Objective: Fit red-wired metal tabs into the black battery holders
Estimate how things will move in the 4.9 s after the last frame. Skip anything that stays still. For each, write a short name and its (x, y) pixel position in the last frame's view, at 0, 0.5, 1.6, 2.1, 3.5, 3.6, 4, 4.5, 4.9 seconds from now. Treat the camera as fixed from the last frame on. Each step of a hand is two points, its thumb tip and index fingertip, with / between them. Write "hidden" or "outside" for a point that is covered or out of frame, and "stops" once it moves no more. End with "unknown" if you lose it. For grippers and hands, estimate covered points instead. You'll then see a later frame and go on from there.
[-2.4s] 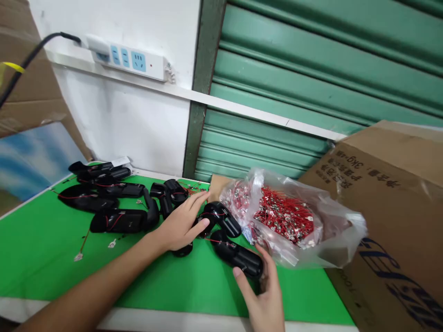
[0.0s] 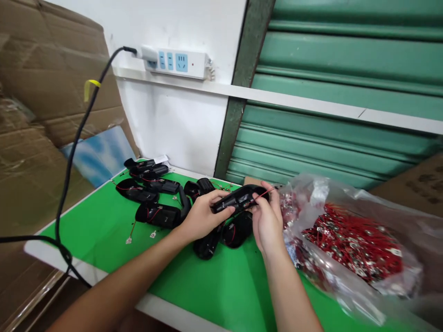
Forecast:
black battery holder: (239, 199) (229, 186) (229, 198) (224, 195) (224, 197) (224, 198) (224, 199) (228, 196) (231, 198)
left hand: (236, 208)/(233, 198) (228, 196)/(230, 191) (232, 202)/(235, 199) (223, 201)/(230, 187) (225, 203)/(231, 184) (225, 202)/(231, 184) (226, 203)/(229, 182) (224, 198)/(231, 182) (227, 201)/(235, 189)
right hand: (257, 193)/(260, 180) (232, 196)/(231, 195) (240, 194)/(244, 197) (231, 204)/(222, 197) (232, 204)/(237, 191) (232, 204)/(236, 192) (231, 204)/(231, 195) (237, 198)/(245, 185) (230, 203)/(241, 179)

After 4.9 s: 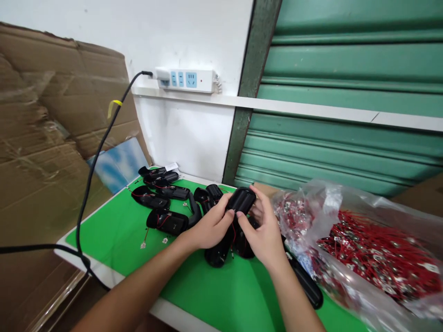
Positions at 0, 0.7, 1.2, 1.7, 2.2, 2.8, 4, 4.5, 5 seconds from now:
black battery holder: (239, 205) (238, 206) (235, 205) (236, 203) (225, 199) (228, 200) (219, 197) (223, 200) (226, 202)
left hand: (236, 208)/(243, 195) (235, 209)/(241, 199) (228, 208)/(240, 197) (238, 207)/(243, 194) (224, 195)/(230, 185) (225, 198)/(233, 188) (213, 185)/(223, 186) (216, 186)/(225, 192) unknown
right hand: (239, 210)/(249, 186) (235, 212)/(246, 189) (236, 212)/(247, 186) (244, 207)/(248, 189) (255, 202)/(259, 192) (253, 208)/(247, 204) (245, 219)/(239, 211) (251, 210)/(242, 206) (246, 205)/(247, 199)

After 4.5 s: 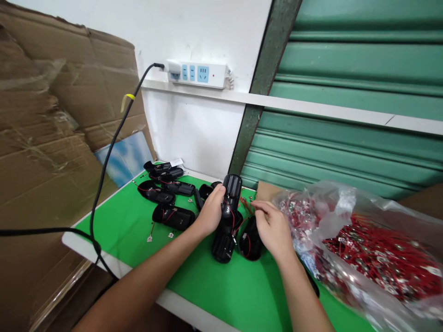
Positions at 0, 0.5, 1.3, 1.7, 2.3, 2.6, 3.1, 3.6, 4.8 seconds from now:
black battery holder: (230, 198) (233, 200) (238, 204) stops
red-wired metal tab: (250, 203) (251, 202) (242, 211) stops
right hand: (258, 209)/(248, 205) (253, 204)/(255, 198) (248, 209)/(249, 192) (248, 209)/(251, 191) (247, 209)/(248, 208) (246, 209)/(248, 207) (246, 209)/(247, 205) (247, 210)/(247, 206) (245, 208)/(244, 206)

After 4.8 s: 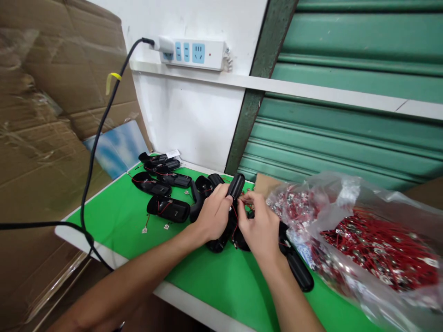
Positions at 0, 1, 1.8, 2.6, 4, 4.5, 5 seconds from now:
black battery holder: (168, 208) (168, 208) (168, 208) (168, 208) (168, 208) (168, 208) (167, 221)
left hand: (229, 194)/(239, 194) (244, 197)/(246, 188) (245, 200)/(244, 188) (239, 201)/(237, 196) unknown
right hand: (242, 200)/(241, 197) (243, 200)/(246, 181) (241, 200)/(247, 180) (239, 200)/(244, 183) (264, 191)/(255, 186) (254, 198)/(247, 191) (168, 250)/(171, 237)

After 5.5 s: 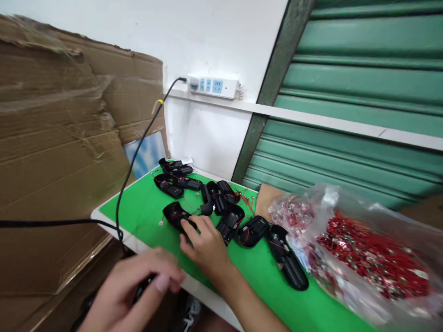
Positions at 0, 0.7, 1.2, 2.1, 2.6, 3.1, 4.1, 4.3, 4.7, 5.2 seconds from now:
black battery holder: (180, 219) (248, 213) (254, 213) (253, 206) (253, 207) (254, 206) (255, 206) (254, 207) (260, 212) (259, 212)
right hand: (184, 234)/(180, 221) (271, 211)/(270, 192) (264, 205)/(267, 207) (260, 214)/(268, 198) (260, 214)/(266, 202) (262, 215)/(260, 207) (264, 216)/(259, 219) (264, 216)/(259, 217) (273, 211)/(280, 200) (263, 216)/(269, 191)

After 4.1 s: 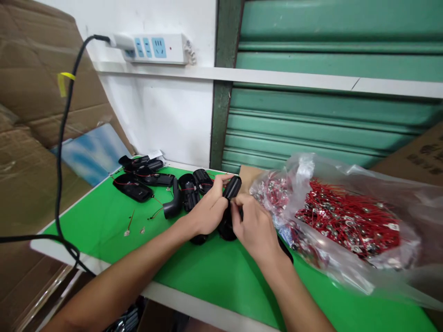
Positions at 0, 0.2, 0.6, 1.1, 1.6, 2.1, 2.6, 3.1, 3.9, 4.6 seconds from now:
black battery holder: (230, 192) (230, 192) (235, 197) (236, 196) (235, 197) (236, 197) (236, 197) (237, 197) (218, 181) (220, 182)
left hand: (226, 202)/(234, 178) (227, 204)/(232, 178) (232, 197)/(239, 173) (234, 202)/(245, 175) (231, 203)/(245, 176) (232, 203)/(246, 175) (231, 202)/(244, 178) (233, 203)/(245, 177) (222, 179)/(216, 158) (225, 182)/(219, 158)
right hand: (238, 202)/(232, 206) (238, 202)/(232, 204) (246, 194)/(252, 180) (237, 201)/(242, 172) (233, 204)/(240, 175) (232, 203)/(240, 176) (231, 203)/(240, 176) (231, 201)/(241, 176) (255, 188)/(263, 177) (251, 195)/(248, 197)

